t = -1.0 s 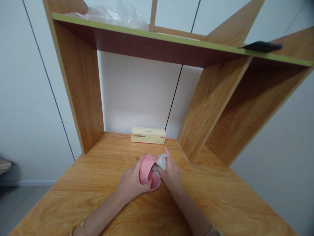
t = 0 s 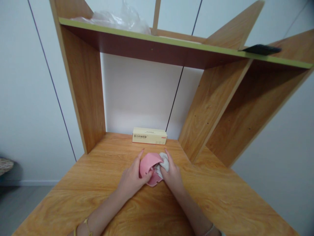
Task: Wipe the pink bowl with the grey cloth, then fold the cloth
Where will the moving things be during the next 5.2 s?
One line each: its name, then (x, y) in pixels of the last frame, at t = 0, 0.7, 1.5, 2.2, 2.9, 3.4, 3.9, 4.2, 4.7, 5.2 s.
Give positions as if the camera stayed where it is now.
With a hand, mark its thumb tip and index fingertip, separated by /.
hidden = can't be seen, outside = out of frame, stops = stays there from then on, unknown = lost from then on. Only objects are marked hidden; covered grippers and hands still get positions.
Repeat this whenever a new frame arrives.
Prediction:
pink bowl: (151, 168) (150, 169) (153, 161) (149, 167) (151, 168) (150, 162) (150, 168) (150, 169) (151, 162) (150, 167)
grey cloth: (162, 165) (160, 167) (160, 168) (160, 166) (161, 165) (158, 169) (161, 166) (160, 167) (158, 169) (160, 167)
left hand: (151, 173)/(143, 152) (151, 179)/(144, 155) (154, 177)/(143, 153) (149, 174)/(145, 154) (150, 173)/(145, 154) (152, 176)/(143, 156) (149, 179)/(146, 158) (149, 176)/(145, 155) (153, 176)/(143, 156) (149, 177)/(144, 155)

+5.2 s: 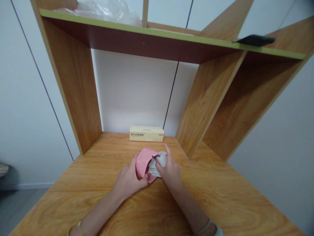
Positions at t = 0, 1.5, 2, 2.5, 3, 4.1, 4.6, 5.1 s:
left hand: (146, 174)/(140, 153) (145, 176)/(143, 153) (143, 172)/(139, 153) (147, 171)/(141, 151) (149, 172)/(140, 157) (150, 177)/(142, 160) (152, 179)/(143, 156) (151, 174)/(140, 153)
right hand: (158, 160)/(166, 145) (156, 162)/(163, 145) (155, 164)/(159, 148) (156, 162)/(159, 148) (154, 161)/(156, 153) (154, 164)/(161, 148) (157, 164)/(160, 148) (159, 159)/(162, 148)

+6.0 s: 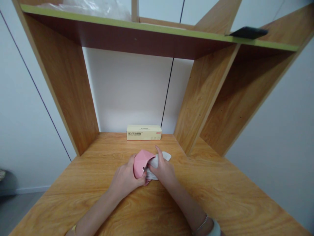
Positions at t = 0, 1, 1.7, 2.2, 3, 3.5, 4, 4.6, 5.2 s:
pink bowl: (143, 165) (145, 160) (145, 167) (145, 162) (145, 164) (144, 166) (146, 169) (147, 159) (145, 166)
grey cloth: (155, 166) (154, 167) (155, 165) (155, 166) (155, 167) (156, 163) (159, 159) (155, 166) (154, 165)
left hand: (144, 175)/(136, 156) (148, 172)/(135, 149) (147, 176)/(139, 155) (147, 171)/(136, 150) (147, 175)/(139, 153) (145, 172)/(138, 154) (147, 177)/(141, 155) (148, 172)/(135, 149) (144, 175)/(140, 154)
right hand: (150, 164)/(157, 147) (155, 158)/(159, 147) (154, 160)/(158, 144) (156, 158)/(160, 146) (156, 158)/(161, 144) (150, 164)/(158, 146) (155, 160)/(158, 143) (157, 157)/(161, 146) (154, 160)/(158, 143)

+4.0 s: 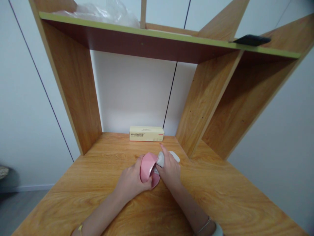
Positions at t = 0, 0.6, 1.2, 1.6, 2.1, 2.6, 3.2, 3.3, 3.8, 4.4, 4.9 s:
pink bowl: (149, 170) (150, 160) (147, 167) (148, 169) (149, 168) (145, 161) (143, 163) (144, 164) (146, 166) (148, 168) (146, 161)
grey cloth: (161, 161) (157, 167) (157, 166) (158, 165) (158, 161) (155, 167) (154, 167) (153, 166) (157, 163) (158, 161) (154, 167)
left hand: (150, 178)/(144, 156) (151, 173)/(138, 150) (147, 176)/(142, 155) (149, 178)/(144, 153) (149, 178)/(144, 152) (147, 169)/(134, 148) (143, 168)/(138, 153) (142, 169)/(138, 154) (145, 171)/(141, 154) (149, 175)/(143, 153) (146, 170)/(141, 154)

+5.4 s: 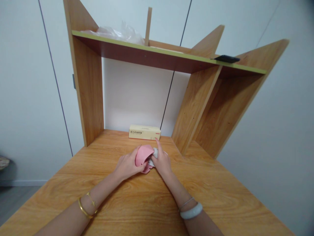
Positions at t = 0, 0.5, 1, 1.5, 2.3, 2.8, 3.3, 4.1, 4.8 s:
pink bowl: (145, 158) (143, 151) (145, 158) (144, 153) (144, 157) (143, 156) (145, 159) (144, 157) (129, 146)
grey cloth: (154, 157) (150, 160) (156, 154) (152, 158) (153, 157) (152, 157) (153, 152) (154, 154) (155, 148)
left hand: (146, 163)/(140, 147) (144, 161)/(138, 145) (144, 165)/(140, 147) (145, 160)/(137, 143) (146, 166)/(142, 145) (144, 163)/(140, 145) (146, 167)/(145, 146) (144, 165)/(141, 152) (126, 145)/(125, 151)
right hand: (152, 154)/(156, 140) (152, 153)/(158, 140) (153, 151)/(155, 136) (154, 153)/(159, 142) (153, 152)/(158, 138) (151, 154)/(156, 138) (151, 154)/(156, 138) (153, 152)/(155, 138) (159, 142)/(160, 139)

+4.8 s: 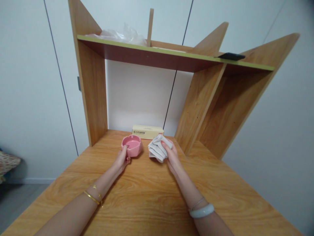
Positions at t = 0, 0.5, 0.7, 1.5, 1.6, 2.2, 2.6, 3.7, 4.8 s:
pink bowl: (132, 146) (128, 145) (132, 145) (154, 144) (164, 143) (170, 151) stops
grey cloth: (158, 148) (148, 167) (147, 166) (147, 166) (147, 166) (147, 166) (147, 166) (142, 169) (146, 167)
left hand: (129, 145)/(128, 150) (127, 143)/(126, 149) (130, 144)/(128, 149) (144, 147)/(144, 145) (142, 148)/(144, 149) (139, 152)/(139, 157) (140, 156)/(136, 164) (128, 161)/(126, 158) (126, 169)/(131, 164)
right hand: (162, 143)/(163, 139) (155, 152)/(154, 154) (159, 145)/(158, 146) (162, 141)/(160, 139) (171, 143)/(169, 142) (176, 151)/(174, 150) (157, 150)/(157, 149) unknown

